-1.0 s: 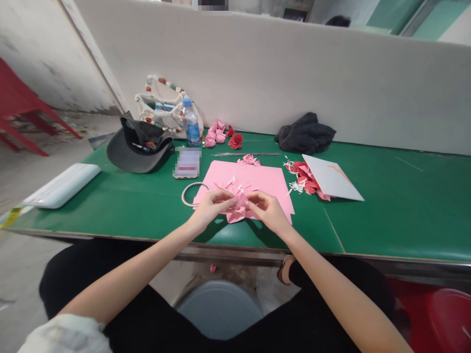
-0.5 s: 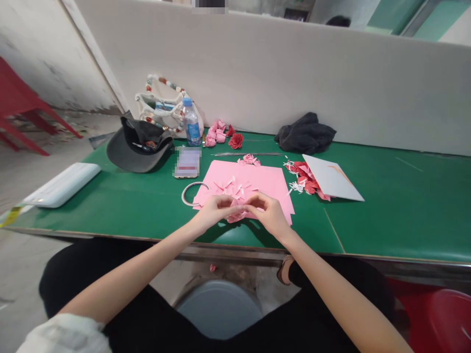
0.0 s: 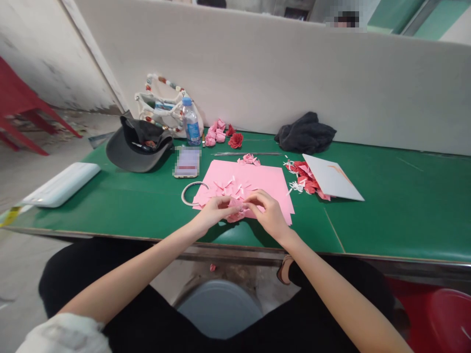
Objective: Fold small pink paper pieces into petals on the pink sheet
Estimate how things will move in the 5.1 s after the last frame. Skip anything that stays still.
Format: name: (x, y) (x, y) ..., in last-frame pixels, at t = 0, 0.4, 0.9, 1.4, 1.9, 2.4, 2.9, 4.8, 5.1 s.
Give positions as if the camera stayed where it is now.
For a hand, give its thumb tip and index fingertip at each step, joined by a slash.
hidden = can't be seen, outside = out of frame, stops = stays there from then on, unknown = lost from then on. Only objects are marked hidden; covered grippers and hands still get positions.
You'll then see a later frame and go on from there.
right hand: (247, 204)/(246, 206) (245, 205)/(243, 207) (245, 203)/(243, 206) (243, 204)/(243, 206) (244, 205)/(242, 207) (245, 206)/(242, 208) (244, 207)/(242, 209) (306, 184)/(306, 188) (309, 181)/(305, 180)

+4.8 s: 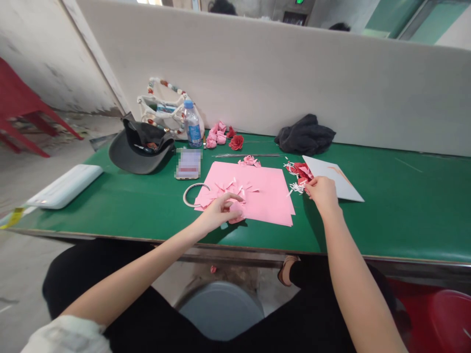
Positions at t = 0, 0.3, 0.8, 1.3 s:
right hand: (307, 185)/(306, 189) (310, 182)/(305, 181) (247, 211)/(247, 206) (245, 209)/(248, 206)

